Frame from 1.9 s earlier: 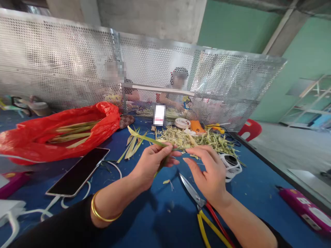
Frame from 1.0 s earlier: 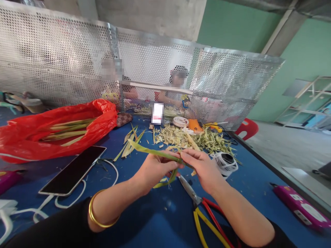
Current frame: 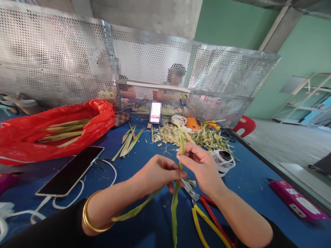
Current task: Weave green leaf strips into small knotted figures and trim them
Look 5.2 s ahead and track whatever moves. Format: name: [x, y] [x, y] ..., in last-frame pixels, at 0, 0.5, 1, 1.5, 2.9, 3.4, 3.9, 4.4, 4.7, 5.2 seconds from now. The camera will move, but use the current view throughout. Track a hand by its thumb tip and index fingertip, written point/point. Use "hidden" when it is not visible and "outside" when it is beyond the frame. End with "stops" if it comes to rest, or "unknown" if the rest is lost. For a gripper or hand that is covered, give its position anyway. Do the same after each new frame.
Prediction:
green leaf strips being woven into a knot: [179, 176] [165, 166] [164, 165] [172, 157] [169, 160] [167, 165] [172, 158] [174, 156] [169, 152] [170, 158]
left hand: [187, 174]/[186, 182] [174, 153]/[174, 161] [175, 155]/[174, 159] [170, 153]/[170, 155] [172, 152]/[172, 158] [172, 158]/[171, 162] [174, 151]/[174, 156] [178, 158]/[178, 154] [172, 150]/[169, 150] [174, 157]/[174, 155]
right hand: [180, 156]/[181, 158] [165, 182]/[160, 185] [165, 180]/[156, 172] [177, 163]/[173, 163] [175, 161]/[173, 162] [172, 174]/[166, 172] [180, 156]/[178, 158] [178, 156]/[179, 158] [178, 157]/[177, 156] [178, 163]/[170, 163]

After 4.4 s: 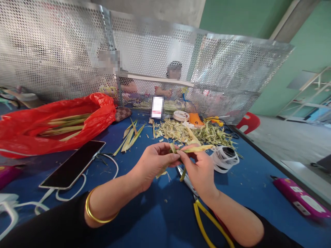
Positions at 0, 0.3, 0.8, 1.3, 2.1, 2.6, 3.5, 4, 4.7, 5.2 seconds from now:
green leaf strips being woven into a knot: [176, 152] [171, 148] [173, 154] [177, 149] [172, 149] [172, 150] [175, 151] [176, 152] [179, 162] [185, 177]
left hand: [181, 153]/[180, 149] [174, 145]/[171, 145] [176, 153]/[176, 151] [181, 157]/[180, 150] [172, 146]/[167, 143] [174, 151]/[170, 150] [177, 155]/[175, 154] [178, 156]/[175, 155] [178, 169]/[182, 167] [185, 181]/[187, 189]
right hand: [181, 151]/[181, 153] [180, 152]/[179, 152] [180, 159]/[172, 159] [181, 151]/[184, 158] [189, 156]/[182, 154] [188, 146]/[186, 150] [184, 154]/[183, 159] [185, 155]/[184, 164] [180, 156]/[180, 161] [190, 142]/[190, 148]

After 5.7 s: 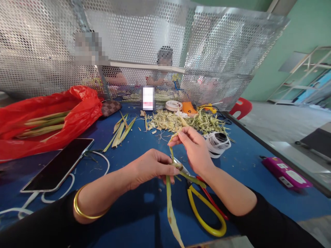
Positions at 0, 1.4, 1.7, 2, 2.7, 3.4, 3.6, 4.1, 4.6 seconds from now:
green leaf strips being woven into a knot: [175, 167] [155, 140] [161, 143] [158, 142] [161, 139] [159, 141] [165, 146] [173, 156] [172, 157]
left hand: [181, 169]/[177, 176] [160, 133]/[160, 139] [170, 141]/[164, 147] [165, 138]/[163, 142] [166, 140]/[161, 144] [161, 134]/[157, 142] [168, 141]/[165, 148] [176, 154]/[174, 160] [177, 155]/[175, 162]
right hand: [180, 131]/[179, 136] [183, 146]/[181, 143] [159, 154]/[161, 166] [158, 164]/[163, 174] [173, 142]/[171, 140] [169, 150]/[171, 156] [170, 143]/[168, 146] [174, 140]/[181, 150] [174, 140]/[180, 150]

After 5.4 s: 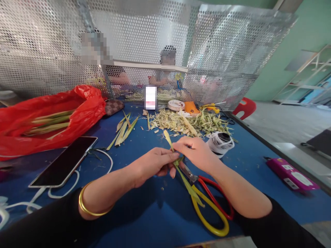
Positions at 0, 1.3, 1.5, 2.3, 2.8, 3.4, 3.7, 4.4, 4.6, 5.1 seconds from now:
green leaf strips being woven into a knot: [176, 160] [167, 139] [166, 141] [162, 141] [164, 142] [163, 138] [171, 151] [174, 155] [174, 154] [169, 143]
left hand: [181, 151]/[185, 168] [172, 139]/[174, 134] [173, 141]/[174, 138] [171, 140]/[171, 147] [171, 141]/[168, 149] [166, 135]/[170, 139] [175, 143]/[176, 155] [179, 148]/[181, 160] [180, 149]/[181, 158] [172, 141]/[176, 145]
right hand: [174, 143]/[175, 151] [166, 152]/[165, 159] [168, 155]/[170, 165] [178, 142]/[174, 145] [183, 141]/[179, 147] [174, 155]/[174, 166] [176, 141]/[177, 152] [177, 140]/[179, 148] [177, 140]/[179, 149] [178, 137]/[175, 139]

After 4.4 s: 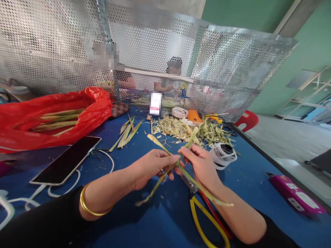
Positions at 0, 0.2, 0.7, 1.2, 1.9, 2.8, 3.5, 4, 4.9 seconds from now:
green leaf strips being woven into a knot: [176, 162] [177, 162] [172, 150] [168, 148] [167, 148] [168, 150] [169, 145] [175, 156] [173, 163]
left hand: [182, 155]/[183, 168] [183, 157]/[183, 166] [176, 148]/[179, 153] [173, 146]/[175, 146] [173, 148]/[174, 147] [174, 150]/[173, 154] [172, 144]/[167, 146] [179, 153]/[178, 157] [179, 165]/[176, 169]
right hand: [181, 147]/[182, 156] [181, 147]/[182, 157] [182, 145]/[178, 146] [163, 163]/[164, 170] [166, 166]/[168, 178] [175, 160]/[175, 170] [185, 151]/[182, 146] [181, 148]/[178, 151] [185, 145]/[185, 149]

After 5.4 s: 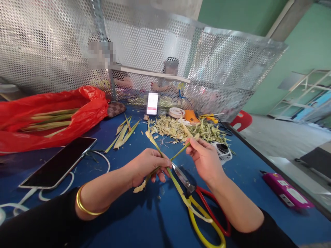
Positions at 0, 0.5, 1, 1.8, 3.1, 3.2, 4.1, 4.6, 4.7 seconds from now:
green leaf strips being woven into a knot: [168, 162] [168, 159] [168, 163] [161, 136] [157, 139] [154, 142] [159, 160] [166, 171] [168, 172]
left hand: [174, 163]/[172, 168] [173, 151]/[174, 162] [174, 159]/[172, 165] [163, 137]/[164, 134] [157, 133]/[159, 137] [154, 136]/[158, 141] [164, 162]/[167, 162] [169, 175]/[172, 183] [170, 175]/[171, 184]
right hand: [190, 139]/[189, 142] [188, 141]/[189, 132] [174, 155]/[174, 161] [157, 153]/[159, 164] [183, 141]/[182, 148] [177, 140]/[174, 150] [168, 158]/[166, 160] [169, 154]/[168, 159] [169, 154]/[168, 159]

